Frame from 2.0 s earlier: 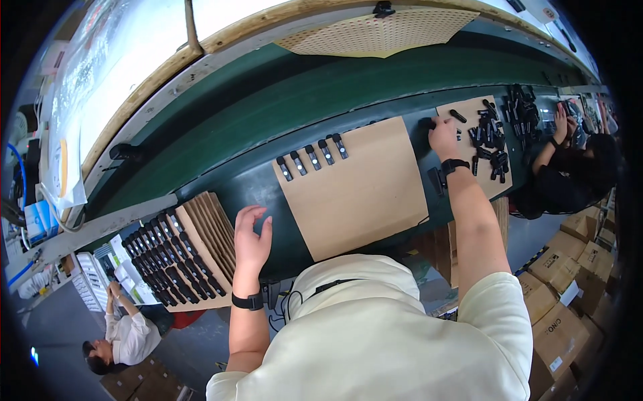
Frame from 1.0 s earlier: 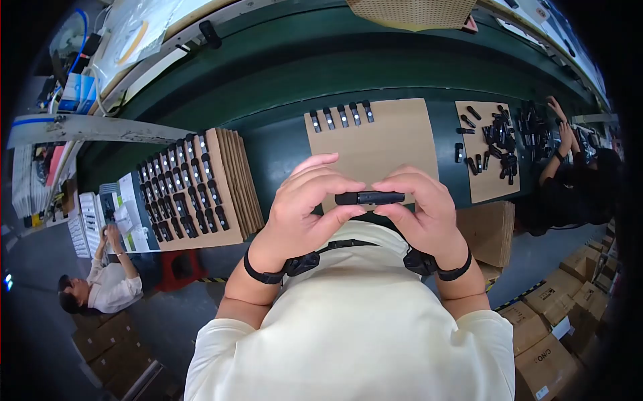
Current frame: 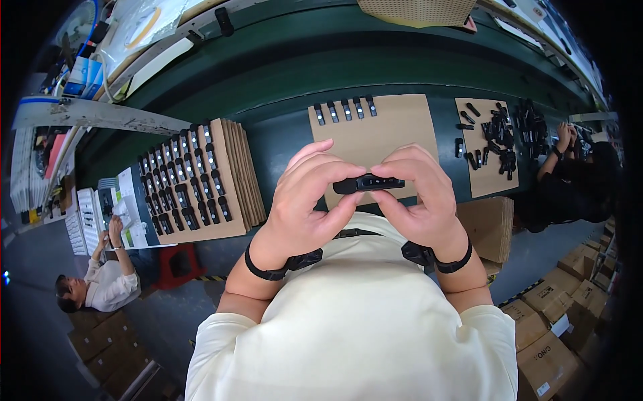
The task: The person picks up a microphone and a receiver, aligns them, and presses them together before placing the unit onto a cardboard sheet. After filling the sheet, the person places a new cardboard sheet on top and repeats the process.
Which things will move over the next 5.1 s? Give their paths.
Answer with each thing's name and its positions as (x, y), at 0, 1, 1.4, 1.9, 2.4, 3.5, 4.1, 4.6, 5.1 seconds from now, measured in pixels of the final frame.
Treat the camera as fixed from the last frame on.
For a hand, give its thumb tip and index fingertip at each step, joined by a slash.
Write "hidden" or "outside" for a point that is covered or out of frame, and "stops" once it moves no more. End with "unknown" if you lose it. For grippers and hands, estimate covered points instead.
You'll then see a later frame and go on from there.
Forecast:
small black microphone: (369, 183) (368, 186) (356, 162) (388, 106) (384, 101) stops
small black microphone: (459, 148) (459, 148) (459, 148) (459, 148) (459, 148) (431, 134) (378, 180) (370, 192) (367, 187)
left hand: (354, 193)/(358, 170) (362, 195)/(366, 172) (348, 177)/(348, 152) (322, 153)/(317, 135) (302, 152)/(300, 140) (332, 155)/(332, 138) (363, 194)/(367, 170) (354, 202)/(361, 179) (359, 195)/(360, 175)
right hand: (378, 190)/(377, 169) (370, 199)/(370, 179) (375, 177)/(371, 161) (388, 117)/(392, 115) (385, 112)/(388, 113) (430, 142)/(433, 137) (385, 191)/(384, 174) (380, 199)/(379, 180) (379, 198)/(381, 176)

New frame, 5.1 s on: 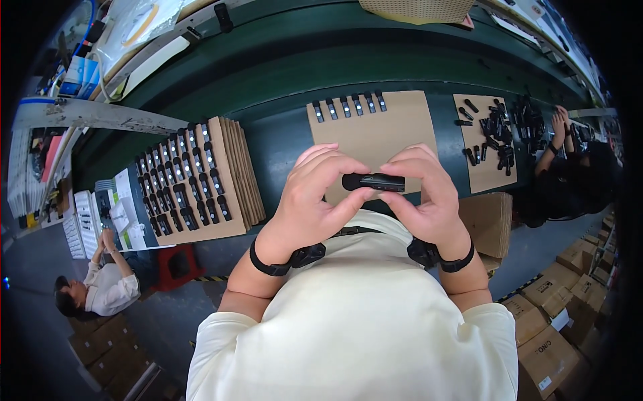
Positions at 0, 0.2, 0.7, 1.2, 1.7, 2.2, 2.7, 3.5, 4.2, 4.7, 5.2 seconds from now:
small black microphone: (374, 182) (380, 186) (379, 175) (376, 130) (392, 97) stops
small black microphone: hidden hidden hidden hidden hidden hidden hidden (443, 57) (428, 63) (477, 130) (486, 164)
left hand: (363, 192)/(363, 171) (371, 192)/(371, 173) (364, 189)/(360, 166) (341, 159)/(339, 141) (311, 156)/(309, 144) (315, 153)/(313, 142) (327, 163)/(326, 152) (368, 184)/(362, 175) (389, 176)/(380, 168) (445, 152)/(442, 134) (467, 179)/(466, 155)
right hand: (383, 194)/(385, 172) (382, 198)/(386, 175) (384, 190)/(385, 173) (383, 145)/(384, 134) (393, 109)/(398, 109) (405, 118)/(410, 115) (472, 142)/(474, 140) (450, 71)/(449, 63) (430, 69)/(431, 65) (472, 139)/(469, 126) (474, 174)/(478, 156)

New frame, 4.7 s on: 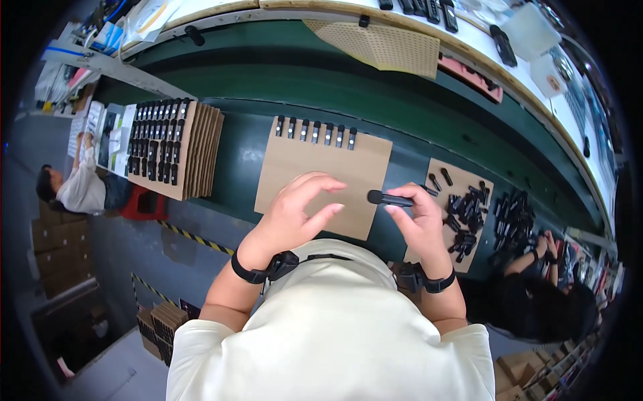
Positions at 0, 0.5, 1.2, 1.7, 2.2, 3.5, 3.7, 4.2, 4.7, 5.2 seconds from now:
small black microphone: (390, 199) (330, 238) (313, 246) (312, 249) (316, 260) (364, 149) (366, 143) stops
small black microphone: (468, 138) (468, 138) (468, 138) (468, 138) (468, 138) (468, 138) (468, 138) (468, 138) (398, 113) (382, 130)
left hand: (333, 207)/(336, 188) (325, 240)/(328, 217) (313, 238)/(316, 223) (318, 239)/(321, 222) (326, 243)/(333, 231) (297, 186)/(297, 166) (288, 185)/(287, 170) (290, 176)/(290, 162) (284, 185)/(283, 172) (297, 184)/(298, 168)
right hand: (389, 207)/(392, 192) (341, 240)/(342, 223) (335, 241)/(333, 228) (334, 248)/(335, 232) (317, 255)/(321, 238) (364, 161)/(372, 160) (366, 154)/(374, 155) (368, 150)/(377, 150) (399, 119)/(404, 112) (386, 139)/(386, 129)

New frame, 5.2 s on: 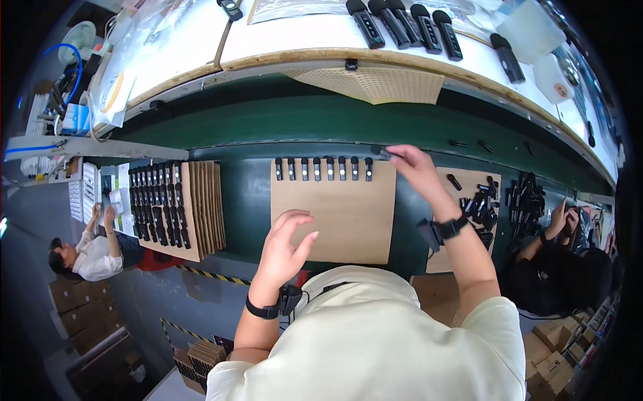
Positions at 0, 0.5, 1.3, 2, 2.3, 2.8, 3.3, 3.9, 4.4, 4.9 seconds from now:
small black microphone: (385, 152) (360, 367) outside (346, 395) (348, 381) (345, 323) (385, 178) (385, 165) (381, 169) (381, 169)
small black microphone: (457, 143) (457, 143) (457, 143) (457, 143) (457, 143) (457, 143) (457, 143) (457, 143) (385, 128) (402, 119)
small black microphone: (485, 146) (485, 146) (485, 146) (485, 146) (485, 146) (485, 146) (485, 146) (485, 146) (485, 146) (405, 111)
left hand: (312, 235)/(309, 219) (351, 278)/(351, 262) (347, 303)/(348, 297) (358, 296)/(360, 288) (355, 295)/(355, 282) (345, 274)/(344, 262) (315, 244)/(312, 231) (312, 230)/(310, 219) (314, 226)/(313, 215) (313, 232)/(311, 221)
right hand: (390, 162)/(388, 151) (375, 279)/(376, 264) (370, 301)/(367, 296) (362, 310)/(362, 303) (362, 307)/(362, 302) (366, 268)/(363, 258) (381, 178)/(390, 178) (381, 171)/(390, 170) (388, 137)/(389, 128) (397, 129)/(399, 118)

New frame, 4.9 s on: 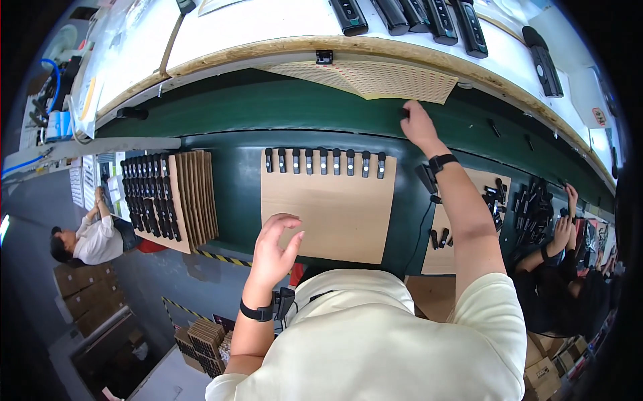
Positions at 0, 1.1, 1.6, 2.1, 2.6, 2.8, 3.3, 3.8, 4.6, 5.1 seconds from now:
small black microphone: (404, 114) outside outside outside (208, 327) (222, 303) (255, 253) (250, 246) (173, 298) (145, 330)
small black microphone: (408, 104) (388, 360) (318, 371) (241, 333) (233, 235) (254, 208) (276, 185) (278, 183) (249, 196) (249, 196)
left hand: (299, 235)/(297, 224) (372, 311)/(370, 299) (331, 318)/(330, 313) (271, 301)/(265, 284) (253, 216)/(250, 202) (271, 195)/(267, 187) (284, 176)/(279, 173) (285, 175)/(278, 170) (259, 222)/(260, 210) (234, 283)/(226, 274)
right hand: (401, 120)/(404, 108) (399, 305)/(396, 296) (354, 321)/(355, 316) (303, 306)/(285, 310) (313, 269)/(312, 258) (320, 260)/(322, 248) (331, 238)/(335, 227) (325, 236)/(328, 226) (281, 256)/(277, 246) (255, 286)/(244, 277)

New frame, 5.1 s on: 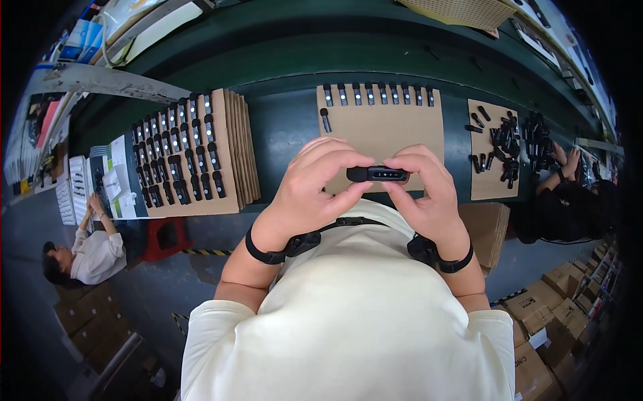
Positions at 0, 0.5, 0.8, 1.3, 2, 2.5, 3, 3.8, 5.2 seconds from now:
small black microphone: (378, 174) (376, 181) (375, 177) (354, 156) (353, 126) (350, 123) stops
left hand: (365, 183)/(367, 162) (365, 189)/(367, 169) (367, 186)/(368, 166) (346, 163)/(344, 148) (325, 129)/(318, 128) (337, 131)/(325, 134) unknown
right hand: (387, 184)/(389, 162) (388, 191)/(388, 169) (388, 189)/(385, 168) (367, 167)/(357, 148) (354, 134)/(360, 132) (348, 130)/(358, 129) (346, 129)/(357, 130) (349, 128)/(360, 129) (386, 134)/(393, 140)

